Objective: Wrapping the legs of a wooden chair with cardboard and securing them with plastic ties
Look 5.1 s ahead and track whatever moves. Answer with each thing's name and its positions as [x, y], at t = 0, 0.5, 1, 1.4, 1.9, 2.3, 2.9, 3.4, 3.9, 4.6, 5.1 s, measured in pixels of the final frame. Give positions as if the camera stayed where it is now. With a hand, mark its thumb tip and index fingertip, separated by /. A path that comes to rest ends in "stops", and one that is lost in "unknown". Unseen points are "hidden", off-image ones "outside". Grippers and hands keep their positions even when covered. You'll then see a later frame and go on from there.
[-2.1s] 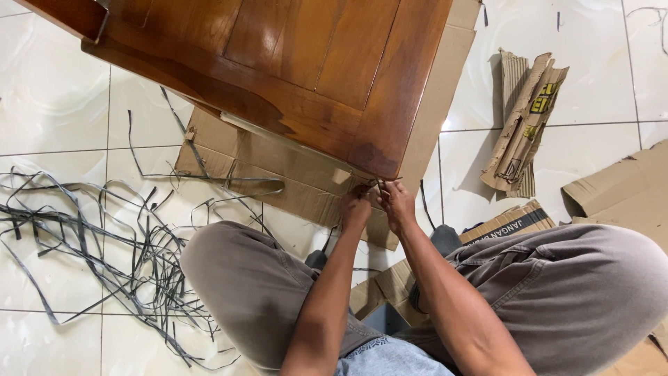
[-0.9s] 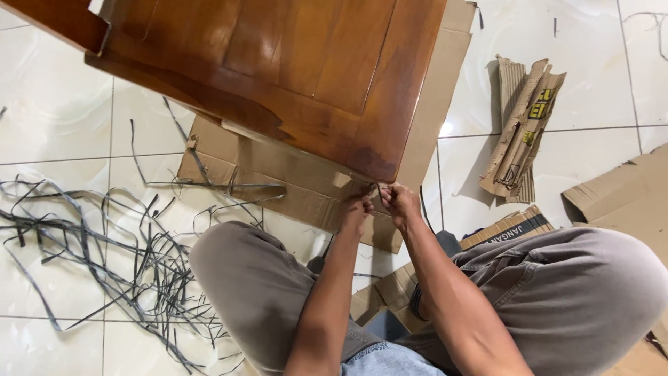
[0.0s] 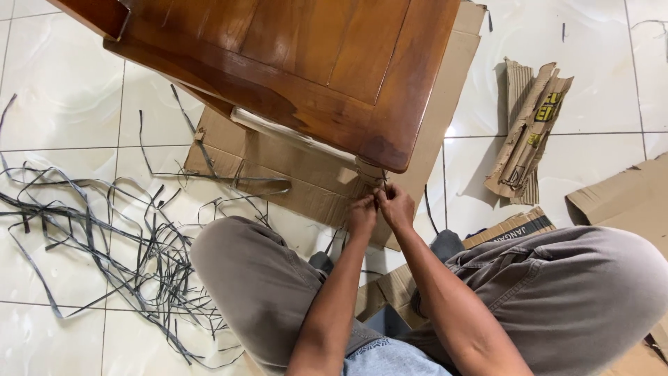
black plastic tie: [383, 182] [385, 182] [386, 184] [391, 180] [396, 171] [390, 171] [388, 170] [391, 167] [395, 165] [403, 166] [400, 168]
left hand: [374, 202]/[373, 201] [372, 207]/[375, 201] [378, 208]/[378, 202] [375, 202]/[376, 197] [371, 194]/[367, 186] [371, 191]/[373, 194] [373, 190]/[370, 189] [375, 193]/[365, 183] [376, 182]/[375, 192] [374, 191]/[372, 190] [369, 193]/[371, 189]

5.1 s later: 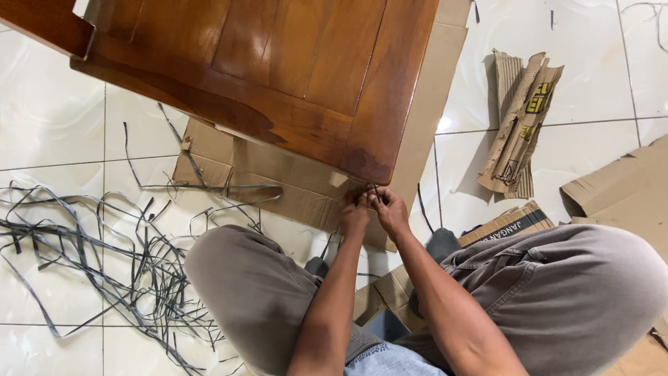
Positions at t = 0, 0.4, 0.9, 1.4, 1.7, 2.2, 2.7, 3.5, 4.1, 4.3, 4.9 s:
varnished wooden chair: [273, 69] [273, 69] [273, 69] [273, 69] [273, 69] [273, 69] [265, 46] [270, 26] [282, 25] [289, 30] [290, 54]
flat cardboard sheet: [314, 180] [314, 180] [314, 180] [314, 180] [314, 180] [314, 180] [307, 176] [300, 155] [310, 152] [314, 156] [313, 173]
black plastic tie: [372, 189] [370, 189] [373, 186] [375, 189] [374, 187] [397, 145] stops
left hand: [362, 196]/[364, 192] [369, 193]/[367, 194] [370, 187]/[372, 194] [369, 187]/[370, 192] [371, 187]/[371, 190] [357, 176]/[351, 178] [227, 112]/[230, 108] [178, 47]/[209, 50] [202, 68]/[226, 56] [216, 76]/[235, 69] [218, 110]/[241, 101]
right hand: [370, 196]/[369, 192] [378, 193]/[383, 188] [381, 197]/[380, 193] [379, 200]/[379, 200] [378, 200]/[380, 202] [401, 172]/[400, 171] [408, 146]/[423, 95] [435, 40]/outside [446, 18]/outside [460, 11]/outside [468, 48]/outside

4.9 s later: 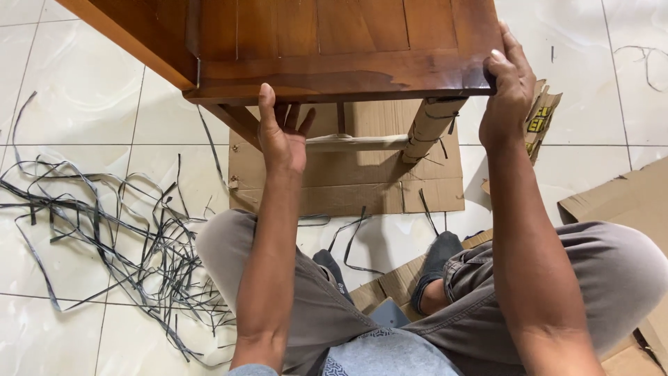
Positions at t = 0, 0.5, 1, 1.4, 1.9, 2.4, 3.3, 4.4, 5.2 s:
varnished wooden chair: [334, 52] [337, 80] [315, 53] stops
flat cardboard sheet: [344, 159] [342, 173] [334, 166] stops
black plastic tie: [350, 243] [350, 243] [350, 243] [361, 224] [367, 193] [370, 184] [392, 184] [386, 170] [381, 149]
left hand: [264, 92]/[281, 89] [268, 125]/[279, 119] [332, 163]/[331, 158] [353, 239]/[348, 241] [367, 184]/[363, 185] [358, 172]/[355, 172] [374, 168]/[371, 157] [381, 153]/[372, 156] [381, 154]/[382, 155]
right hand: [496, 63]/[494, 24] [527, 84]/[499, 44] [481, 144]/[463, 150] [401, 208]/[394, 210] [383, 190]/[377, 192] [374, 187]/[374, 192] [393, 190]/[394, 193] [390, 154]/[391, 170] [389, 145]/[386, 146]

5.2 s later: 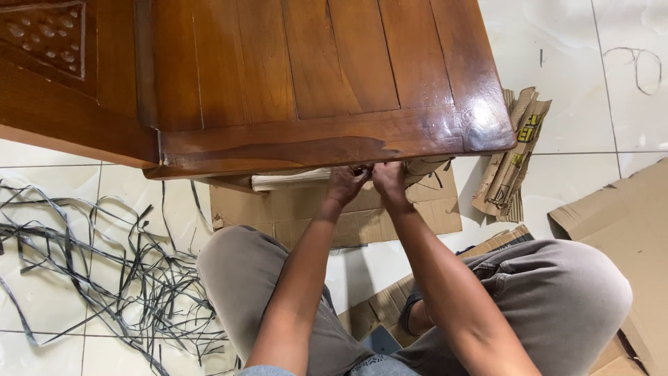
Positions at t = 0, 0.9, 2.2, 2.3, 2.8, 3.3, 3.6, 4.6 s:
black plastic tie: [371, 170] [369, 169] [373, 183] [373, 182] [377, 183] [377, 183] [380, 185] [386, 181]
left hand: [371, 170]/[371, 171] [367, 174]/[371, 173] [369, 177]/[367, 172] [363, 177]/[366, 173] [368, 172]/[372, 177] [377, 176]/[377, 172] [380, 181]/[384, 176] [379, 182]/[385, 178]
right hand: [379, 159]/[376, 160] [374, 149]/[370, 152] [368, 189]/[369, 183] [376, 193]/[371, 189] [379, 191]/[378, 193] [380, 195]/[383, 193] [376, 195]/[378, 195] [390, 182]/[395, 188]

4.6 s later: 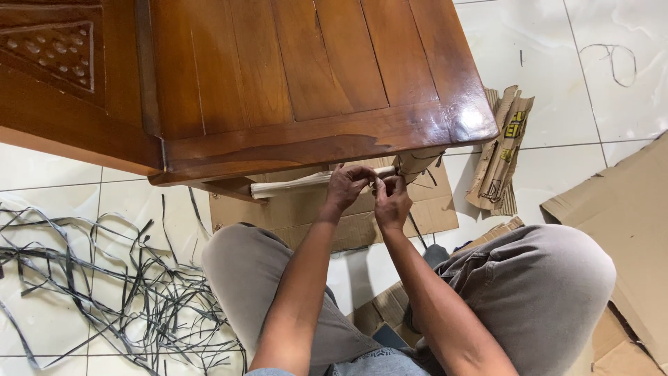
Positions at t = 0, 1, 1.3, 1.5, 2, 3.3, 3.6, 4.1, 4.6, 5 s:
left hand: [369, 181]/[374, 176] [372, 182]/[373, 176] [365, 171]/[367, 169] [366, 171]/[368, 171] [364, 171]/[364, 168] [364, 169]/[366, 170] [369, 174]/[368, 175] stops
right hand: [379, 179]/[385, 184] [378, 180]/[377, 182] [379, 184]/[376, 184] [382, 190]/[381, 193] [382, 197]/[387, 197] [373, 186]/[373, 187] [372, 180]/[372, 179] stops

